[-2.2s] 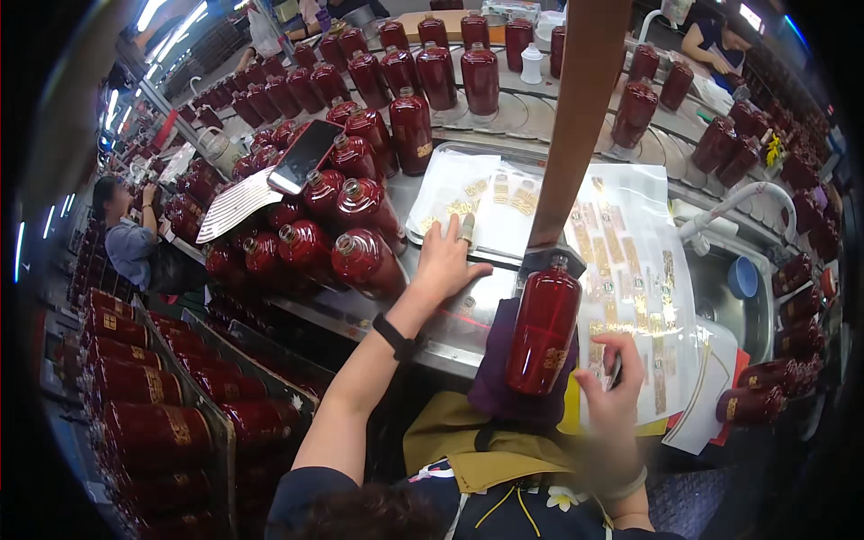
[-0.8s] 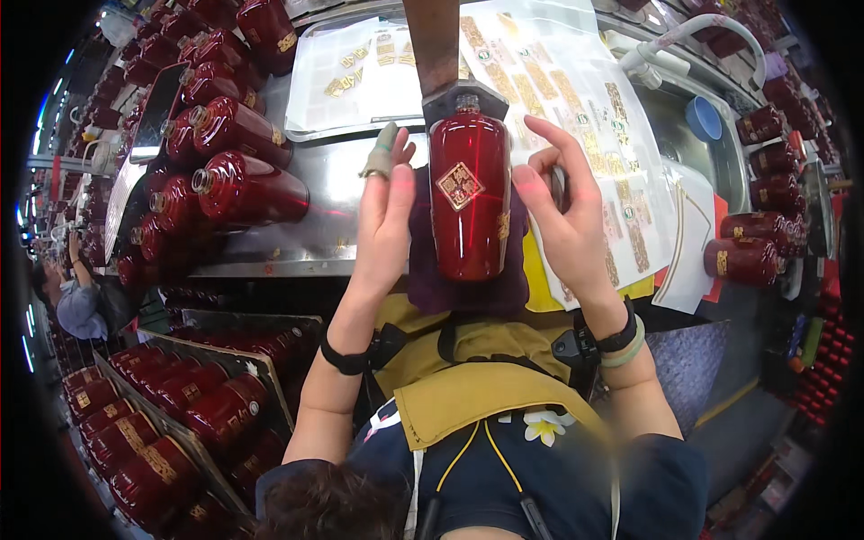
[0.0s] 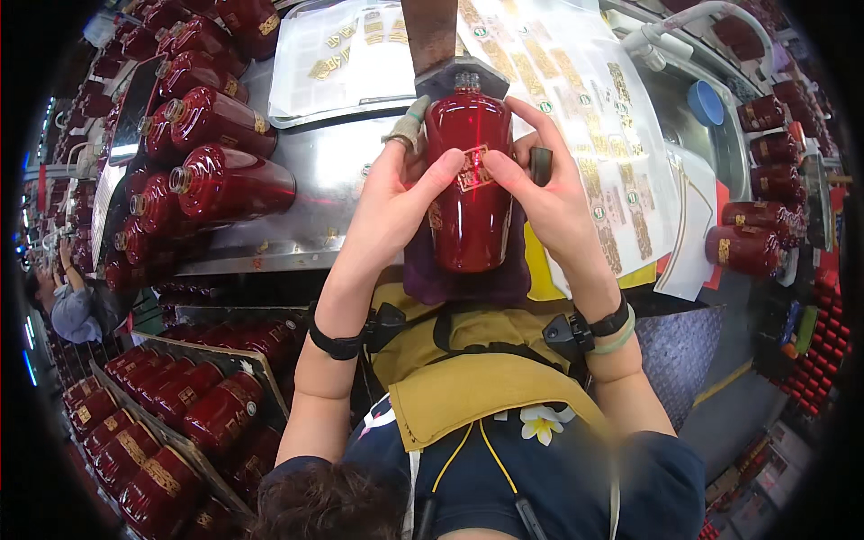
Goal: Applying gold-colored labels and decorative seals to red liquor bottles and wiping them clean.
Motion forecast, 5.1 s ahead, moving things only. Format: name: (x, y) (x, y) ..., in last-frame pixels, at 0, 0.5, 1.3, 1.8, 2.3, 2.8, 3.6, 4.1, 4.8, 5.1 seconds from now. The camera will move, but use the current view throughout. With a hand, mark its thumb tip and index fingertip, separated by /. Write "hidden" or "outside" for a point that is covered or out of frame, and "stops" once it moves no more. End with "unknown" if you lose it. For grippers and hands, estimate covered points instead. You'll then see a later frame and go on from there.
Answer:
red liquor bottle: (468, 180) (469, 178) (467, 180) (469, 181) (468, 180) (468, 180) (467, 181) (480, 172) (444, 184) (468, 174)
dark green scraper: (540, 165) (543, 163) (538, 165) (540, 165) (538, 165) (540, 162) (504, 228) (518, 222) (486, 220) (509, 226)
square gold seal decal: (471, 167) (475, 160) (473, 159) (475, 159) (474, 159) (476, 159) (476, 160) (489, 153) (442, 166) (476, 157)
left hand: (461, 152)/(429, 107) (453, 144)/(431, 107) (457, 151)/(431, 113) (455, 149)/(431, 112) (460, 146)/(433, 111) (459, 147)/(433, 109) (464, 165)/(428, 111) (473, 158)/(442, 103) (416, 168)/(404, 122) (413, 137)/(424, 110)
right hand: (483, 161)/(504, 107) (487, 158)/(505, 104) (479, 157)/(503, 105) (483, 157)/(504, 105) (478, 158)/(503, 106) (485, 156)/(503, 107) (501, 210)/(505, 187) (509, 208)/(514, 188) (474, 214)/(483, 194) (499, 208)/(509, 191)

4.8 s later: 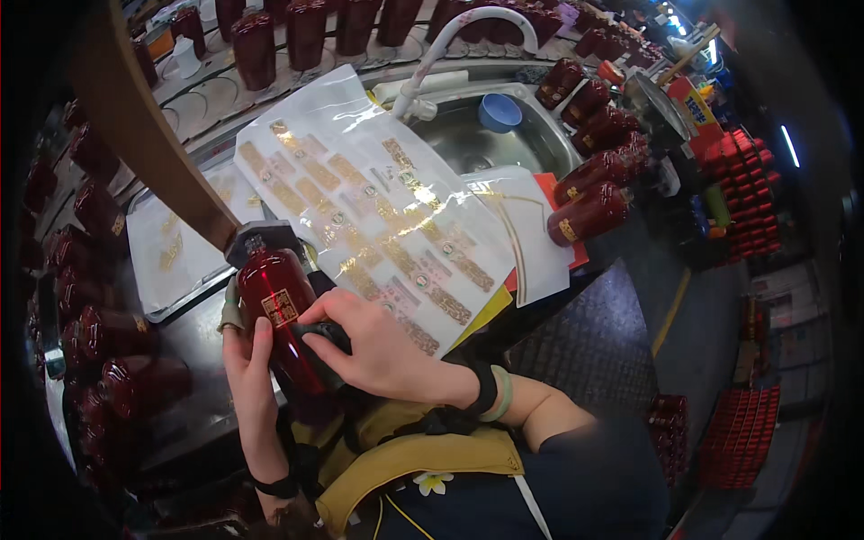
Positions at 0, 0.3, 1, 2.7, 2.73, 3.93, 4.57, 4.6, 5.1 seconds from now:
dark green scraper: (324, 337) (344, 334) (342, 336) (272, 292) (276, 319) hidden (312, 210) (312, 211) (293, 264)
square gold seal decal: (279, 308) (295, 292) (293, 293) (293, 298) (289, 290) (290, 294) (290, 298) stops
left hand: (264, 316)/(243, 280) (247, 295)/(252, 265) (238, 302)/(243, 272) (252, 301)/(257, 267) (238, 306)/(254, 269) (198, 354)/(236, 306) (247, 309)/(256, 283) (257, 301)/(259, 278) (278, 305)/(255, 270)
right hand: (313, 338)/(312, 319) (330, 324)/(331, 307) (329, 320)/(328, 302) (303, 286)/(272, 284) (308, 312)/(278, 310) (311, 341)/(295, 344) (311, 223)/(301, 203) (309, 217)/(303, 193) (298, 264)/(282, 243)

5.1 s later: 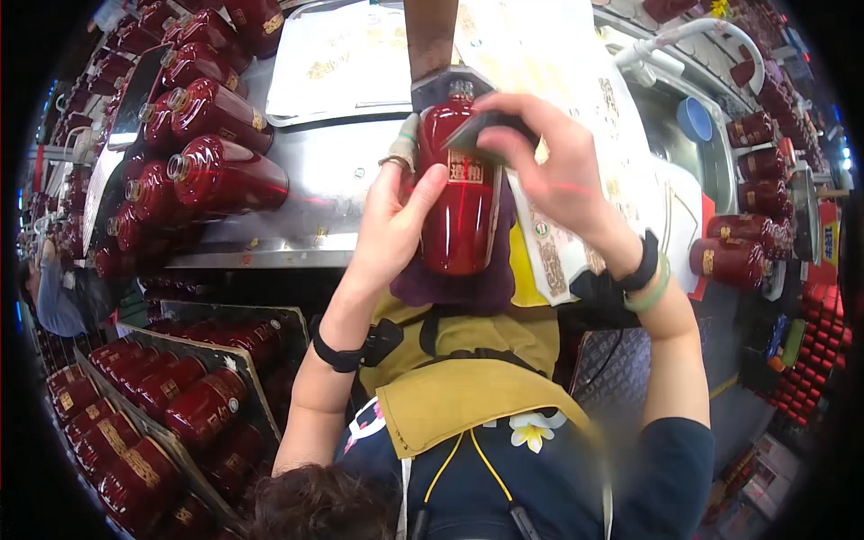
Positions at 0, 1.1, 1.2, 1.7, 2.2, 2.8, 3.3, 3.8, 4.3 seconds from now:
red liquor bottle: (460, 186) (463, 181) (466, 180) (435, 263) (392, 267) (219, 253) (224, 228) (230, 179) (227, 181)
red liquor bottle: (229, 177) (229, 177) (229, 177) (229, 177) (229, 177) (209, 198) (275, 156) (461, 205) (470, 217)
dark green scraper: (489, 132) (602, 200) (594, 212) (556, 211) (550, 218) (209, 163) (319, 88) (607, 185) (529, 199)
left hand: (441, 165)/(424, 121) (469, 269)/(411, 147) (490, 200)/(432, 130) (442, 260)/(440, 189) (435, 328)/(386, 208) (248, 249)/(183, 246) (247, 222)/(192, 222) (277, 162)/(171, 189) (480, 178)/(467, 161)
right hand: (492, 135)/(489, 106) (553, 190)/(566, 168) (547, 197)/(558, 183) (508, 197)/(517, 167) (487, 204)/(496, 178) (205, 174)/(183, 154) (278, 101)/(286, 91) (547, 155)/(560, 164) (497, 201)/(511, 146)

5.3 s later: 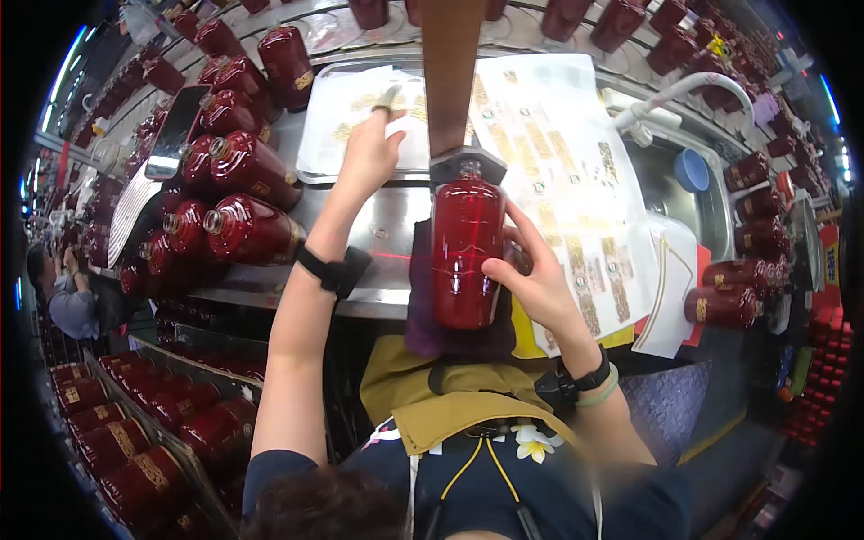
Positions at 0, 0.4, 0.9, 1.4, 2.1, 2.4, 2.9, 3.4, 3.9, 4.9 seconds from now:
dark green scraper: (517, 254) (518, 255) (529, 278) (493, 313) (546, 252) (525, 198) (521, 201) (521, 202) (537, 211) (526, 241)
gold Chinese character logo decal: hidden hidden hidden hidden (475, 208) (475, 221) (474, 234) stops
left hand: (401, 132)/(395, 111) (417, 155)/(410, 146) (399, 181)/(405, 172) (383, 172)/(400, 155) (472, 262)/(488, 242) (474, 235)/(443, 196) (481, 256)/(456, 211) (481, 255)/(454, 209) (463, 240)/(428, 191) unknown
right hand: (479, 268)/(506, 200) (483, 269)/(508, 204) (488, 287)/(512, 232) (465, 337)/(500, 238) (505, 255)/(523, 204) (486, 186)/(488, 176) (473, 199)/(484, 185) (472, 196)/(484, 184) (493, 197)/(497, 183) (480, 231)/(500, 196)

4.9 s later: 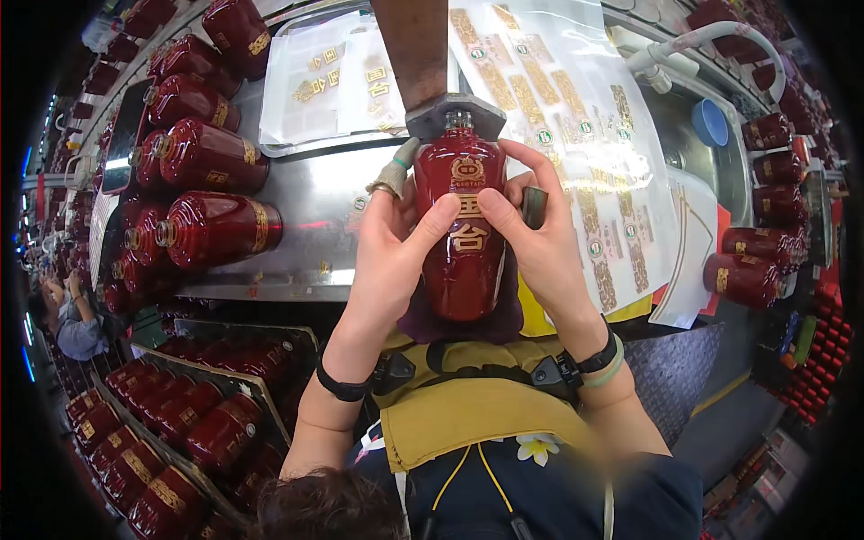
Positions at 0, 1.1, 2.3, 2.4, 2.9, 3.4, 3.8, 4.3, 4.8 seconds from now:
dark green scraper: (533, 207) (530, 180) (532, 192) (530, 203) (455, 164) (474, 256) (580, 228) (494, 188) (579, 68)
right hand: (476, 198)/(498, 150) (482, 172)/(496, 138) (476, 208)/(491, 146) (473, 222)/(491, 152) (505, 172)/(476, 162) (510, 260)/(497, 268) (583, 226)/(599, 206) (530, 202)/(519, 190) (595, 62)/(590, 36)

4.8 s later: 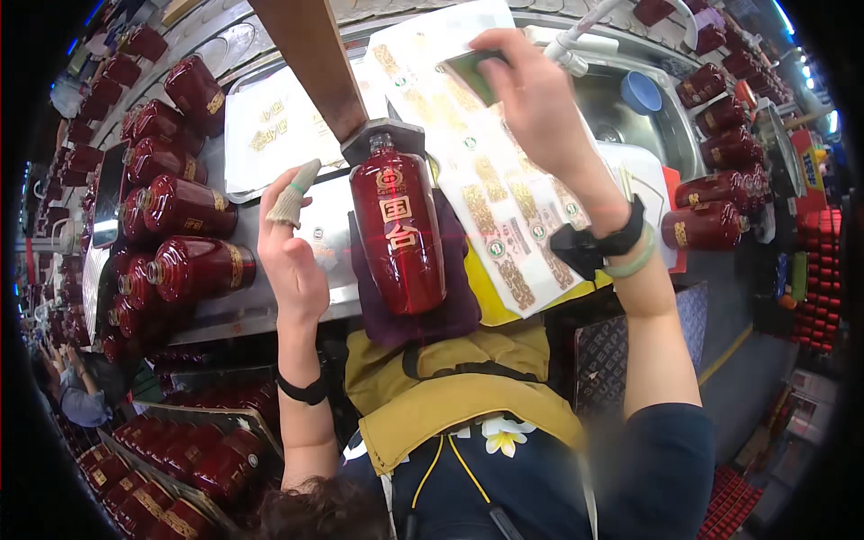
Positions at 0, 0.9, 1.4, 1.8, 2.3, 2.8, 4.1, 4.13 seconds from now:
long gold patterned label strip: hidden (454, 78) (499, 62) (504, 49) (506, 50) (508, 33) (446, 295) (445, 301)
left hand: (286, 243)/(308, 166) (304, 229)/(318, 179) (301, 226)/(312, 182) (304, 222)/(316, 183) (297, 226)/(309, 185) (286, 218)/(310, 169) (464, 325)/(455, 267) (460, 332)/(452, 275)
right hand: (486, 64)/(478, 43) (464, 62)/(451, 50) (506, 49)/(525, 26) (509, 41)/(525, 16) (530, 27)/(531, 19) (526, 10)/(525, 4) (481, 337)/(455, 278) (483, 339)/(461, 283)

